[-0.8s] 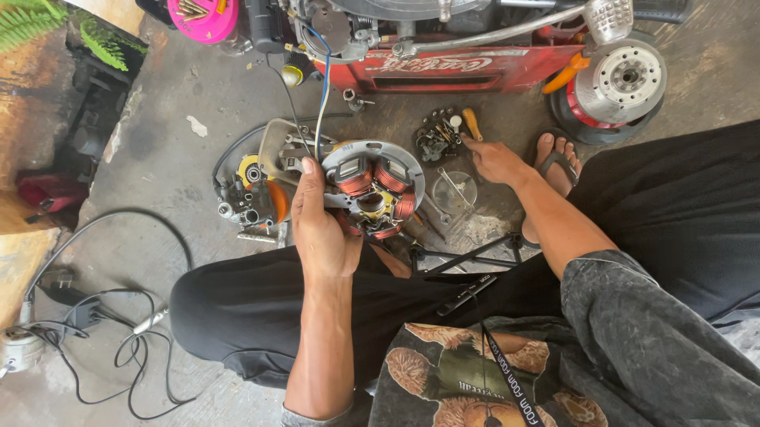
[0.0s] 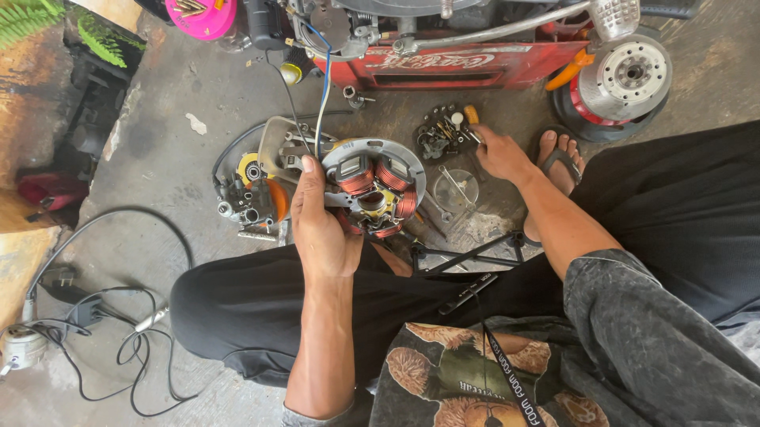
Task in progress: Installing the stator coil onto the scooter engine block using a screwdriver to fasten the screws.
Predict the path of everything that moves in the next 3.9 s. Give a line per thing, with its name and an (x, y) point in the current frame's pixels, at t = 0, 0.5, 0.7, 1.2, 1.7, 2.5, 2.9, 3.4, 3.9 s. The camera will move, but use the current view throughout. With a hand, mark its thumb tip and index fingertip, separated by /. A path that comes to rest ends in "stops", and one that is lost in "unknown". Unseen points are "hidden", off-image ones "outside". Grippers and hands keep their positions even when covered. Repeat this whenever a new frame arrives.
stator plate with copper coils: (373, 187) (376, 184) (376, 184) (372, 185) (381, 183) stops
green and black screwdriver: (475, 136) (473, 138) (473, 138) (478, 136) (480, 135) (471, 121) stops
left hand: (306, 159)/(336, 152) (309, 156)/(339, 149) (310, 156)/(340, 149) (305, 157)/(334, 148) (311, 157)/(347, 146) stops
right hand: (482, 147)/(472, 128) (478, 147)/(472, 130) (478, 146)/(472, 130) (485, 150)/(469, 126) (474, 52)/outside (468, 32)/outside (468, 29)/outside (470, 19)/(452, 46) (471, 17)/(445, 44)

